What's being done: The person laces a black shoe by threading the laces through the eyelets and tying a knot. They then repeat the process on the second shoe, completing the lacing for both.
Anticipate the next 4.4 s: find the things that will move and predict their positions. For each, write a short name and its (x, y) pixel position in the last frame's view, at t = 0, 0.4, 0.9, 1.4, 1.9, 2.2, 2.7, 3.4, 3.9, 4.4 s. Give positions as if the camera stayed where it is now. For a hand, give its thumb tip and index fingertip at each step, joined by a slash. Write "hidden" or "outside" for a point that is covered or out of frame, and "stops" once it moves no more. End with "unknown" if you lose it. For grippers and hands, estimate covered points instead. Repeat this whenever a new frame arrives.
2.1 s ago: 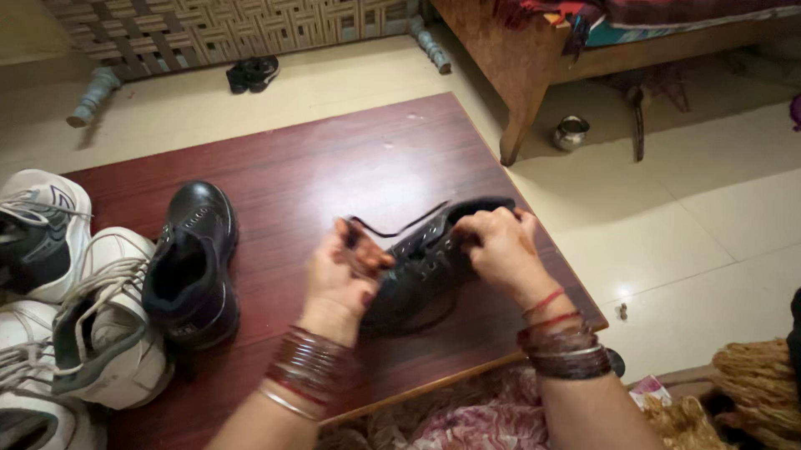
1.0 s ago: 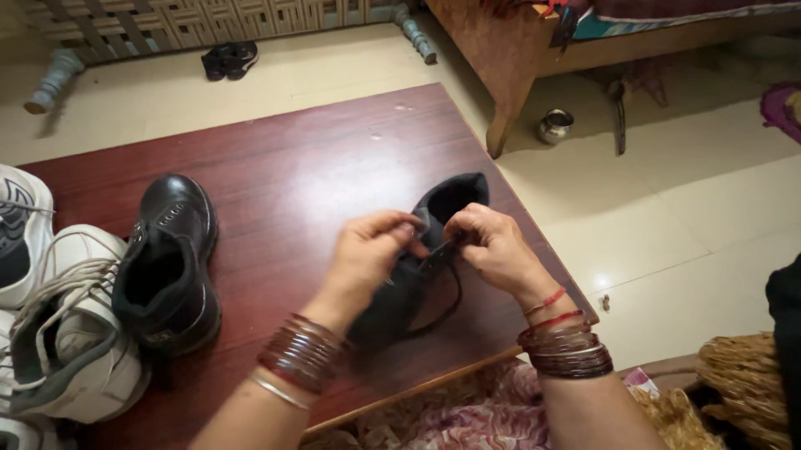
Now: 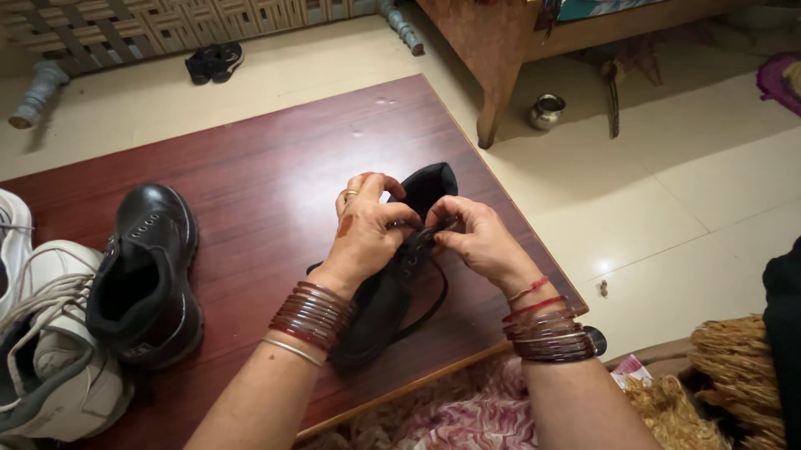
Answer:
black leather shoe: (403, 269) (398, 269) (399, 268) (398, 272) (400, 258) (376, 269) (385, 270) (383, 278) (376, 274) (394, 278)
black shoelace: (419, 246) (416, 245) (417, 246) (414, 253) (431, 256) (397, 230) (369, 234) (388, 251) (370, 264) (384, 262)
left hand: (408, 232)/(416, 226) (410, 234)/(417, 227) (417, 241)/(421, 229) (423, 228)/(420, 214) (420, 251)/(433, 227) (339, 161)/(356, 148) (287, 174)/(240, 114) (355, 225)/(360, 216) (413, 294)/(398, 308) (376, 277)/(377, 264)
right hand: (435, 237)/(429, 228) (436, 237)/(428, 228) (435, 235)/(427, 228) (424, 242)/(435, 242) (453, 216)/(447, 219) (426, 237)/(423, 207) (427, 243)/(424, 221) (411, 257)/(421, 245) (418, 243)/(415, 233) (419, 261)/(409, 255)

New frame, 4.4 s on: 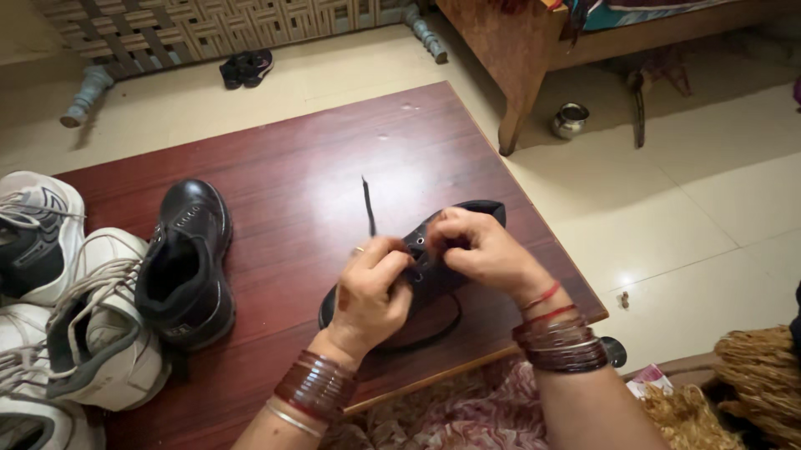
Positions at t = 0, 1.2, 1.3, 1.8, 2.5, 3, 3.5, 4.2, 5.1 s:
black leather shoe: (423, 273) (418, 278) (418, 278) (413, 280) (397, 279) (402, 289) (407, 293) (421, 275) (413, 277)
black shoelace: (413, 259) (431, 176) (454, 169) (420, 224) (391, 256) (378, 296) (386, 283) (430, 223) (417, 212)
left hand: (406, 271)/(408, 259) (381, 208)/(401, 102) (318, 172)/(331, 132) (440, 257)/(444, 220) (315, 187)/(328, 195) (344, 211)/(356, 216) (376, 225)/(384, 226) (435, 237)/(428, 235) (431, 231)/(424, 237)
right hand: (446, 259)/(436, 253) (451, 226)/(442, 224) (483, 192)/(472, 200) (429, 207)/(414, 203) (435, 237)/(442, 229) (422, 263)/(427, 258) (417, 241)/(416, 234) (446, 233)/(440, 228) (455, 228)/(448, 221)

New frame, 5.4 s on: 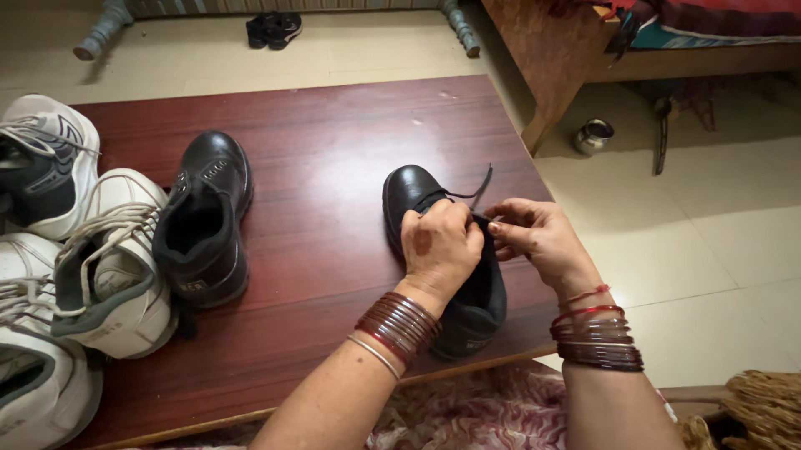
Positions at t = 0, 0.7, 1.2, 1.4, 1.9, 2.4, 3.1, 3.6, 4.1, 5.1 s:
black leather shoe: (456, 269) (459, 270) (456, 264) (454, 265) (463, 261) (457, 262) (444, 280) (444, 280) (448, 252) (448, 255)
black shoelace: (461, 200) (471, 202) (505, 186) (527, 163) (450, 168) (457, 213) (453, 235) (446, 218) (446, 218) (456, 156)
left hand: (475, 223)/(467, 226) (467, 221)/(458, 216) (485, 112)/(505, 95) (471, 64)/(490, 62) (358, 153)/(367, 153) (431, 211)/(418, 203) (416, 154)/(420, 140) (442, 223)/(407, 177) (435, 268)/(412, 190) (449, 195)/(462, 138)
right hand: (494, 225)/(487, 215) (485, 199)/(487, 208) (496, 201)/(488, 179) (467, 221)/(459, 212) (505, 180)/(491, 188) (504, 180)/(493, 195) (503, 175)/(488, 184) (469, 238)/(493, 188) (472, 242)/(461, 176) (465, 169)/(449, 193)

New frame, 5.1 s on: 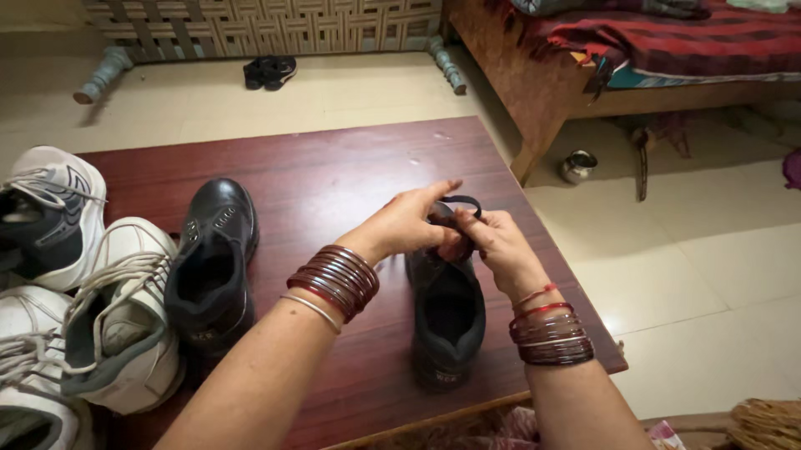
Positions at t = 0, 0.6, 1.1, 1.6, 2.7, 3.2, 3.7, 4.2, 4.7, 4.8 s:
black shoelace: (456, 206) (456, 224) (452, 229) (457, 239) (450, 249) (454, 241) (441, 240) (450, 251) (456, 239) (459, 239)
left hand: (447, 239)/(457, 183) (431, 241)/(440, 240) (442, 236)/(452, 234) (428, 234)/(435, 227) (431, 228)/(443, 218) (446, 225)/(455, 207) (420, 223)/(424, 215) (445, 233)/(453, 223) (449, 235)/(459, 227) (450, 243)/(459, 232)
right hand: (461, 213)/(446, 235) (463, 233)/(456, 229) (459, 233)/(466, 218) (477, 244)/(474, 246) (471, 234)/(471, 230) (457, 238)/(452, 237) (462, 237)/(468, 238) (463, 252)/(477, 245) (464, 237)/(475, 232) (466, 237)/(480, 231)

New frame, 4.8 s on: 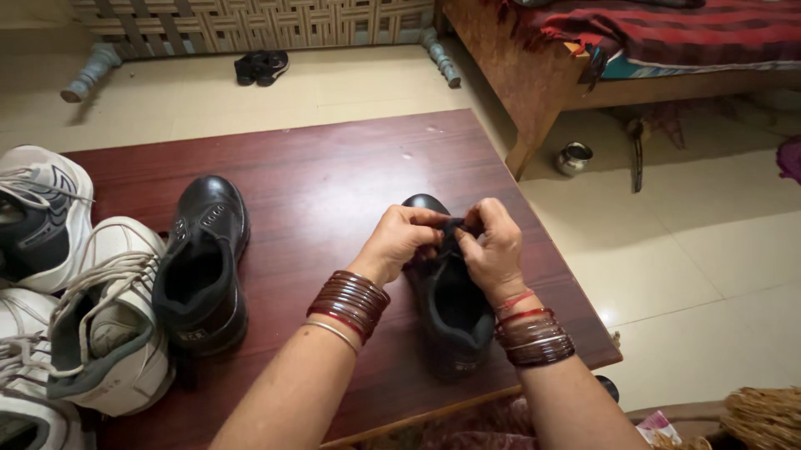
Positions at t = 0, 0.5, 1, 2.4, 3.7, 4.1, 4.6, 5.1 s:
black leather shoe: (451, 288) (451, 290) (450, 293) (444, 280) (486, 101) (486, 106) (481, 107) (503, 148)
black shoelace: (451, 231) (451, 237) (450, 238) (508, 107) stops
left hand: (441, 236)/(451, 225) (444, 234)/(454, 222) (432, 226)/(451, 217) (411, 239)/(399, 214) (485, 114)/(454, 91) (496, 114)/(459, 101) (482, 114)/(446, 109) (413, 145)/(387, 115)
right hand: (458, 229)/(471, 224) (456, 241)/(465, 230) (460, 240)/(467, 232) (485, 245)/(484, 226) (507, 115)/(493, 88) (500, 120)/(494, 97) (501, 110)/(510, 94) (411, 140)/(420, 113)

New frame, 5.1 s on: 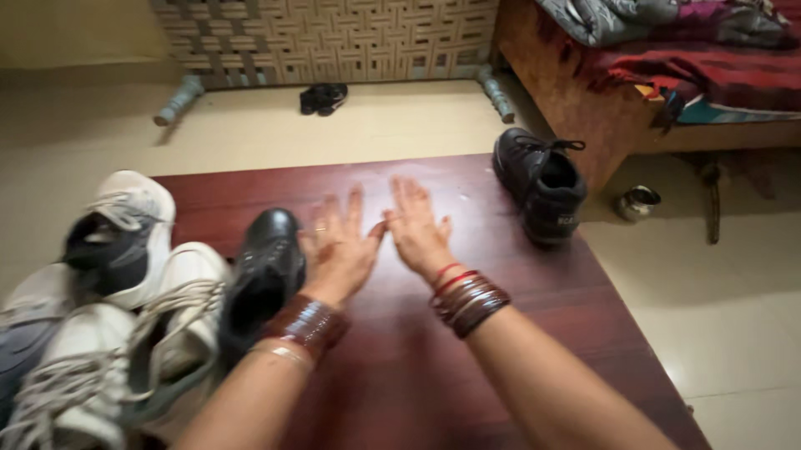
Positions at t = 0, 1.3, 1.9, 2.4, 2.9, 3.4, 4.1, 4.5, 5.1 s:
black leather shoe: (260, 281) (436, 358) (369, 436) (408, 432) outside outside outside outside outside
black shoelace: hidden (224, 330) (150, 318) outside outside outside outside outside outside
left hand: (387, 224)/(356, 188) (324, 323)/(324, 305) (170, 363)/(125, 324) (273, 402)/(281, 385) (381, 417)/(384, 405) outside/(431, 433) (334, 415)/(349, 401) (338, 416)/(353, 402) (349, 410)/(362, 404)
right hand: (385, 214)/(395, 180) (499, 343)/(504, 322) outside (494, 421)/(470, 385) (413, 433)/(396, 414) (409, 438)/(410, 425) (414, 410)/(428, 396) (406, 433)/(397, 422) (392, 430)/(395, 423)

